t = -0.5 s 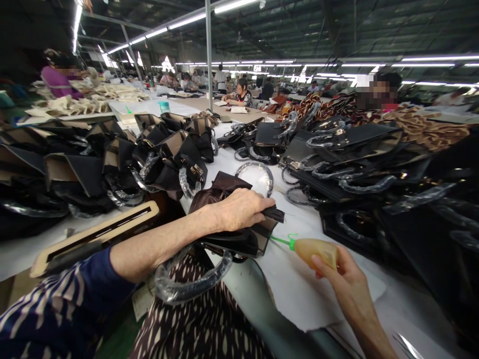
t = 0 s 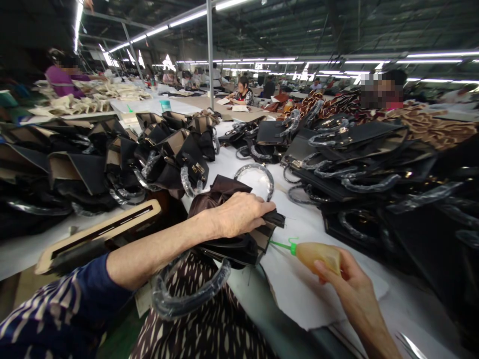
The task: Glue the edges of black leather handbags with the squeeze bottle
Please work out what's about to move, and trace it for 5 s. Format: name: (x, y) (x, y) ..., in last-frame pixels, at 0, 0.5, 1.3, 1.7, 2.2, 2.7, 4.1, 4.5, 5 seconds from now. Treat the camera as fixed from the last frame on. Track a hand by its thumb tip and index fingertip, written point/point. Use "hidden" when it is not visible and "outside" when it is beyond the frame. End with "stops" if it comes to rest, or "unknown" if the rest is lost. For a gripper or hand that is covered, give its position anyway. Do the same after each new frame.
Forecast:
black leather handbag with tan side panels: (235, 231) (234, 236) (228, 257) (225, 261) stops
glue squeeze bottle with green nozzle: (317, 258) (318, 261) (318, 265) (317, 267) (319, 269) (317, 270) (322, 282) (321, 287) (323, 294)
left hand: (262, 221)/(269, 214) (260, 224)/(269, 217) (254, 238)/(264, 230) (254, 240)/(264, 232) stops
right hand: (316, 256)/(322, 251) (316, 259)/(322, 252) (318, 263)/(321, 258) (316, 265)/(320, 259) (319, 264)/(318, 261) (317, 265)/(315, 263) (321, 278)/(317, 274) (320, 285)/(316, 279) (323, 294)/(316, 284)

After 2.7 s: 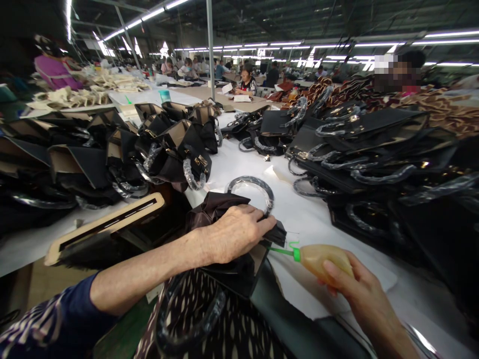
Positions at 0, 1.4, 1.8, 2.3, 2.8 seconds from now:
glue squeeze bottle with green nozzle: (325, 262) (331, 274) (331, 280) (332, 286) (334, 295)
right hand: (325, 257)/(323, 255) (330, 271)/(325, 267) (330, 278)/(324, 271) (332, 287)/(323, 276) (334, 295)/(320, 280)

